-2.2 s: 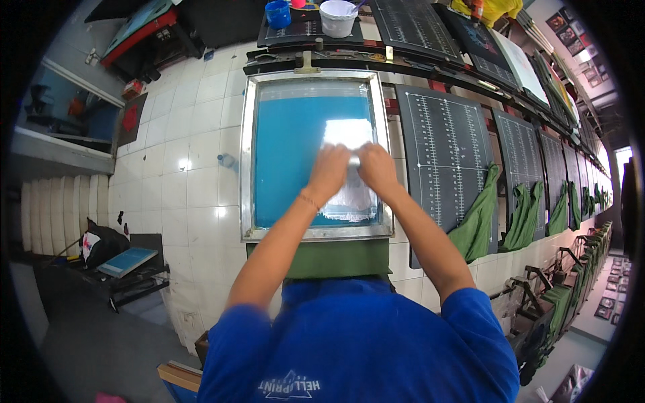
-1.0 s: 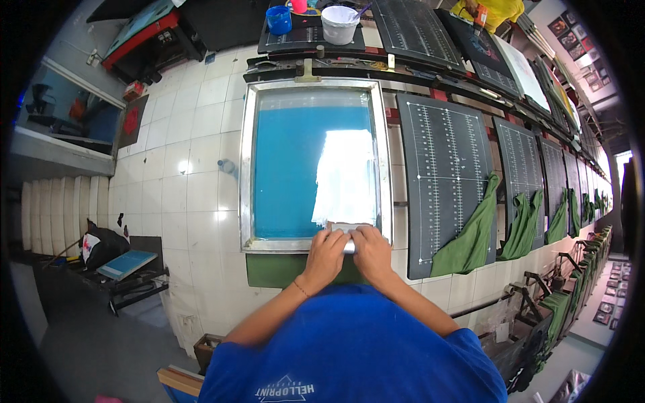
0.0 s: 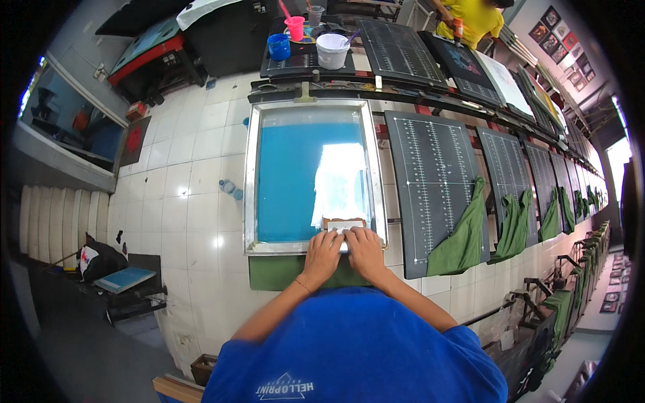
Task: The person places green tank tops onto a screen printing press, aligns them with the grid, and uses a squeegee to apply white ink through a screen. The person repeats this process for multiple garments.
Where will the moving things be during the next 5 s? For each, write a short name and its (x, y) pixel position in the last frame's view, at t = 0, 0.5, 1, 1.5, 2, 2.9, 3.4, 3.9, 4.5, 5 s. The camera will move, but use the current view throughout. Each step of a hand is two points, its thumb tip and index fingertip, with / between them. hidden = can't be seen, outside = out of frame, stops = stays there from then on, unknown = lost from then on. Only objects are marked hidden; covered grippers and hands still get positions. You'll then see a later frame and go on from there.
metal-framed blue printing screen: (313, 177) (317, 175) (313, 177) (472, 225) (505, 251) (410, 199) (313, 156) (310, 156) (316, 156) (327, 157)
metal-handled squeegee: (345, 233) (350, 238) (353, 242) (475, 310) (496, 314) (441, 272) (353, 223) (347, 223) stops
left hand: (338, 251)/(342, 237) (252, 218)/(251, 219) (248, 218)/(249, 220) (412, 274)/(406, 249) (460, 279)/(451, 261) (337, 240)/(324, 232) (255, 201)/(250, 197) (254, 205)/(252, 199) (241, 209)/(240, 203) (390, 253)/(387, 247)
right hand: (352, 249)/(347, 233) (385, 215)/(386, 210) (398, 213)/(392, 220) (508, 299)/(501, 298) (516, 307)/(509, 307) (461, 239)/(457, 243) (392, 190)/(388, 199) (388, 193)/(383, 198) (376, 201)/(377, 199) (463, 258)/(467, 258)

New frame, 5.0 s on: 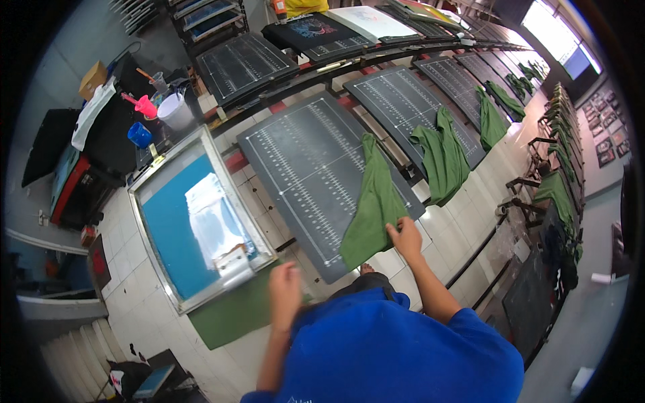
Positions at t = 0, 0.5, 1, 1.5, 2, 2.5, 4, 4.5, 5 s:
green tank top: (372, 210) (376, 202) (361, 203) (343, 126) (344, 152) (350, 212) (337, 180) (331, 175) (331, 177)
left hand: (295, 270)/(292, 265) (293, 207)/(299, 203) (302, 246)/(305, 236) (232, 103)/(232, 105) (277, 217)/(266, 221) (327, 303)/(327, 304) (282, 166)/(279, 166) (274, 151)/(269, 153) (274, 150)/(268, 152)
right hand: (395, 225)/(401, 223) (426, 175)/(421, 182) (411, 206)/(399, 206) (397, 49)/(390, 47) (407, 135)/(403, 129) (423, 223)/(426, 223) (344, 131)/(345, 128) (334, 118)/(337, 116) (332, 117)/(335, 115)

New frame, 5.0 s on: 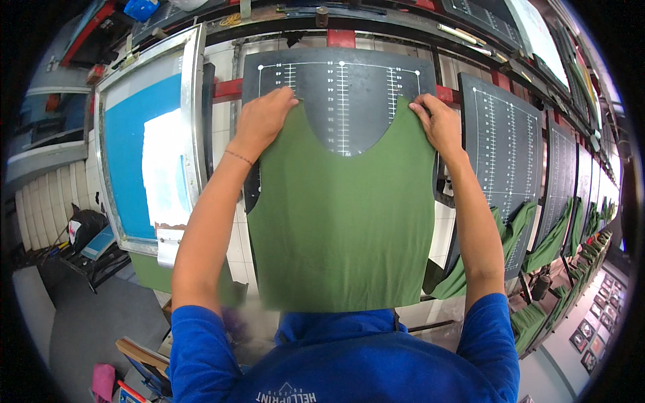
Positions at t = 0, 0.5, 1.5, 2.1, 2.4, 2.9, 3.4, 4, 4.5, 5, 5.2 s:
green tank top: (512, 232) (512, 232) (512, 232) (512, 232) (512, 232) (512, 232) (512, 232) (512, 232) (493, 255) (529, 298) (548, 256)
left hand: (295, 101)/(286, 99) (261, 277)/(252, 274) (264, 292)/(262, 293) (263, 223)/(247, 212) (262, 209)/(255, 204) (282, 251)/(264, 236) (304, 131)/(279, 105) (421, 300)/(432, 282) (484, 287)/(476, 281) (535, 336)/(538, 308) (560, 263)/(566, 247)
right hand: (413, 105)/(419, 103) (415, 269)/(417, 258) (342, 220)/(348, 182) (302, 306)/(281, 280) (280, 157)/(278, 109) (337, 275)/(320, 242) (366, 298)/(356, 269) (478, 262)/(480, 257) (500, 266)/(499, 266) (517, 293)/(518, 284) (577, 246)/(582, 240)

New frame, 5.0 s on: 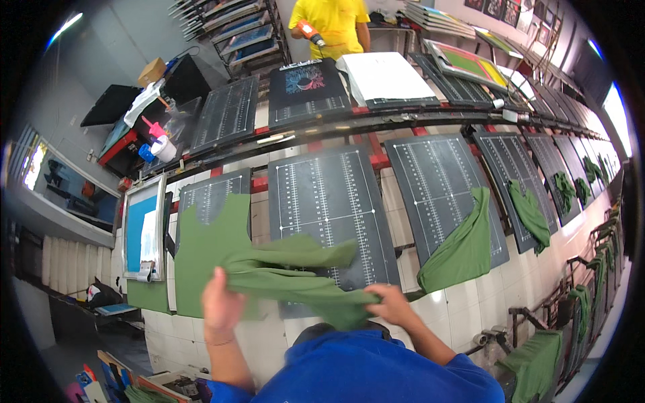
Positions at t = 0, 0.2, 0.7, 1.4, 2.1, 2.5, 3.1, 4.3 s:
green tank top: (297, 277) (331, 241) (321, 186) (333, 226) (338, 274) (333, 257) (324, 242) (327, 238)
left hand: (223, 267)/(247, 257) (229, 212)/(250, 205) (226, 184)/(243, 175) (310, 252)/(308, 250) (294, 340)/(291, 341) (316, 218)/(312, 212) (287, 204)/(283, 203) (287, 189)/(280, 185)
right hand: (366, 304)/(363, 294) (408, 211)/(407, 200) (434, 231)/(421, 221) (401, 265)/(406, 268) (409, 337)/(417, 333) (363, 218)/(365, 209) (365, 187)/(367, 185) (355, 171)/(359, 166)

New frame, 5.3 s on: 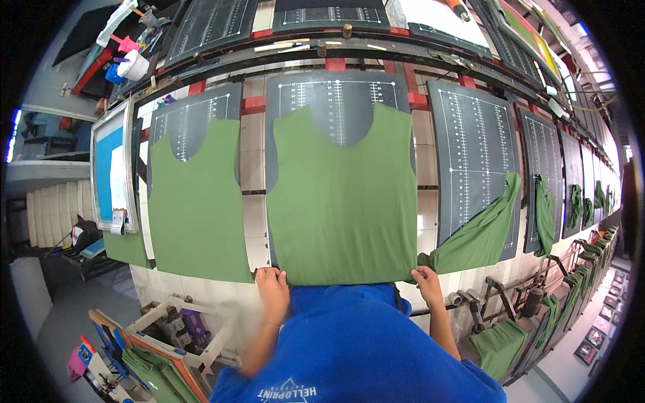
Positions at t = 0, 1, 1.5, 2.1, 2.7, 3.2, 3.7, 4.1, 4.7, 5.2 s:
green tank top: (481, 235) (481, 235) (481, 235) (481, 235) (481, 235) (481, 235) (481, 234) (464, 229) (481, 215) (533, 234)
left hand: (281, 271)/(274, 269) (279, 241)/(271, 246) (273, 200)/(266, 201) (259, 211)/(255, 206) (332, 239)/(314, 216) (345, 165)/(329, 142) (434, 261)/(432, 246) (417, 250)/(407, 250) (456, 233)/(458, 228) (547, 256)/(550, 243)
right hand: (413, 271)/(412, 270) (416, 243)/(425, 234) (324, 222)/(324, 188) (273, 245)/(270, 205) (374, 144)/(377, 110) (371, 282)/(371, 259) (472, 260)/(475, 258) (465, 270)/(461, 263) (492, 243)/(499, 228) (517, 254)/(533, 234)

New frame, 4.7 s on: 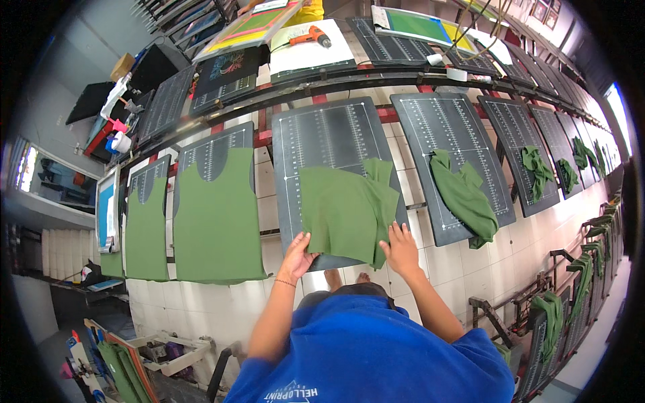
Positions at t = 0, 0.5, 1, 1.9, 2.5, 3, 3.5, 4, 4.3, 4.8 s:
green tank top: (348, 214) (329, 200) (309, 135) (338, 199) (336, 200) (337, 198) (337, 195) (337, 176) (338, 183) (340, 186)
left hand: (305, 233)/(312, 229) (298, 205)/(300, 189) (204, 85)/(207, 92) (290, 276)/(290, 280) (294, 225)/(291, 223) (303, 151)/(301, 144) (300, 151)/(298, 149) (303, 136)/(299, 134) (302, 138)/(297, 137) (291, 156)/(280, 152)
right hand: (383, 244)/(392, 225) (342, 232)/(357, 203) (433, 78)/(426, 65) (422, 252)/(417, 242) (410, 208)/(408, 198) (364, 144)/(363, 134) (362, 140)/(362, 136) (368, 120)/(370, 118) (366, 124)/(368, 122) (384, 128)/(391, 123)

